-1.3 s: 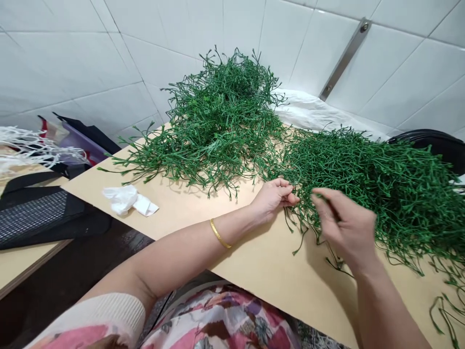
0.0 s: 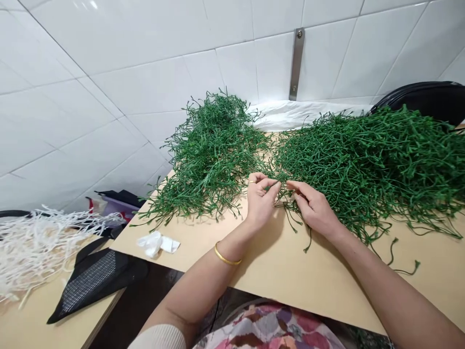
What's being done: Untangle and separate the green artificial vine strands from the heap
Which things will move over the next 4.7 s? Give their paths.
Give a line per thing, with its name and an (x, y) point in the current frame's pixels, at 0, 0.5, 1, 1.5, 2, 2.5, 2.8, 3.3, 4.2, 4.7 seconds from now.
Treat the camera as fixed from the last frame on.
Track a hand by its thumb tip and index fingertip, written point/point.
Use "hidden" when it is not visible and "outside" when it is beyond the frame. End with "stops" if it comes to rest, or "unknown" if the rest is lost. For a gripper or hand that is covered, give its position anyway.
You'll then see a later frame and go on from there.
green artificial vine strand: (288, 199) (286, 200) (290, 208) (291, 208) (290, 210) (287, 206) (287, 204) (289, 205) stops
left hand: (282, 184)/(282, 190) (274, 179)/(277, 181) (287, 190)/(286, 192) (289, 190)/(284, 193) (293, 194)/(283, 198) (281, 186)/(276, 189) (284, 189)/(280, 191) (291, 190)/(288, 192) (295, 197)/(290, 199) (297, 197)/(290, 202)
right hand: (296, 195)/(285, 184) (304, 200)/(294, 186) (292, 200)/(289, 195) (293, 197)/(290, 198) (295, 204)/(291, 209) (321, 183)/(320, 177) (302, 194)/(294, 184) (297, 193)/(290, 191) (300, 196)/(287, 192) (297, 202)/(290, 198)

